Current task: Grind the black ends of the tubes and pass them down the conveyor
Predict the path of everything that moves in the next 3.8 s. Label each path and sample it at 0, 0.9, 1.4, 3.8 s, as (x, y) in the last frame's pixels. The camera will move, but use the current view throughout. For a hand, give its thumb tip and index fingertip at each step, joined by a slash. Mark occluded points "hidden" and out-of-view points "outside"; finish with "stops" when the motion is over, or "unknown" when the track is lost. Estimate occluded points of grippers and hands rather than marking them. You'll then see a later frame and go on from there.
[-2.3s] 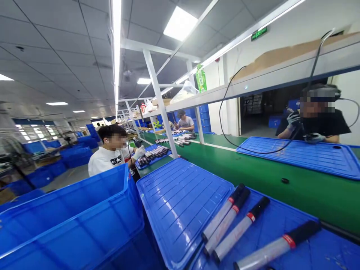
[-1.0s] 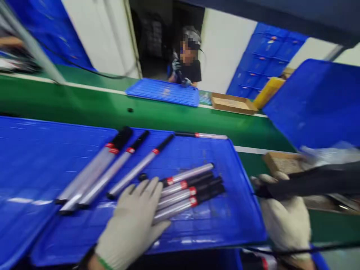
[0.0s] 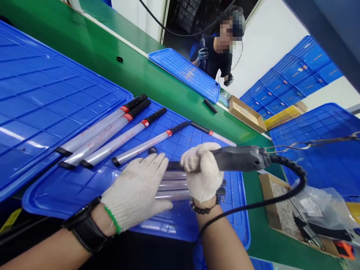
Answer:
bunch of four clear tubes with black ends: (169, 184) (150, 167) (153, 174) (218, 157)
left hand: (169, 197)/(170, 162) (175, 188)/(169, 166) (176, 191)/(170, 159) (168, 173)/(173, 172)
right hand: (201, 148)/(202, 156) (184, 148)/(189, 156) (189, 148)/(194, 158) (192, 180)/(183, 167)

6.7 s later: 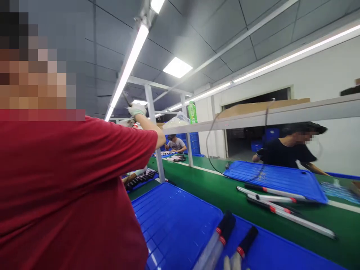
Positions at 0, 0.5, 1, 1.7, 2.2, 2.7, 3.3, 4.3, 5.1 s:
bunch of three clear tubes with black ends: (220, 248) (220, 248) (220, 248) (230, 245) outside outside outside outside outside
left hand: outside/(244, 249) outside outside (240, 230)/(229, 216) outside outside unknown

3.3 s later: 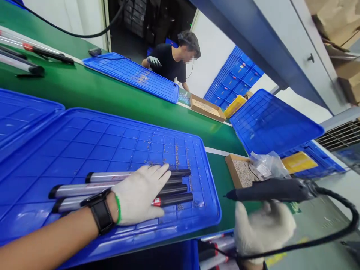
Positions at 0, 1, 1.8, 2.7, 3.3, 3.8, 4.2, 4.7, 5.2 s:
black corded rotary grinder: (270, 191) (208, 147) (204, 141) (202, 143) (206, 145) (202, 141) (207, 159) (203, 162) (209, 170)
slim clear tube with black end and red label: (138, 175) (137, 167) (135, 164) (135, 165) (136, 163) (135, 164) (135, 171) (133, 178) (133, 173)
bunch of three clear tubes with black ends: (121, 197) (121, 189) (118, 186) (119, 186) (120, 184) (120, 183) (120, 196) (116, 206) (115, 204)
left hand: (159, 209)/(169, 174) (160, 185)/(158, 160) (161, 186)/(158, 166) (159, 187)/(159, 165) (159, 185)/(158, 167) (160, 185)/(158, 164) (163, 207)/(158, 170) (160, 219)/(158, 182) (160, 218)/(159, 182)
right hand: (236, 198)/(255, 196) (203, 139)/(197, 145) (190, 134)/(189, 140) (185, 135)/(187, 140) (188, 137)/(188, 143) (185, 134)/(187, 141) (191, 153)/(187, 158) (182, 157)/(182, 162) unknown

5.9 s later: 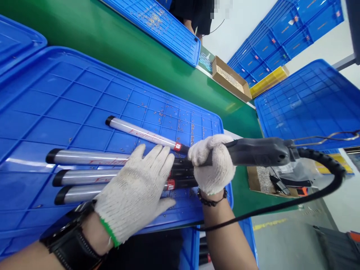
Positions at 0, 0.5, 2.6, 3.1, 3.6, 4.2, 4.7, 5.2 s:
black corded rotary grinder: (239, 152) (239, 146) hidden hidden hidden (279, 173) (261, 160) hidden
bunch of three clear tubes with black ends: (124, 177) (123, 177) hidden hidden (138, 166) (133, 163) (121, 178) (120, 179)
right hand: (215, 138)/(212, 149) (206, 138)/(207, 151) unknown

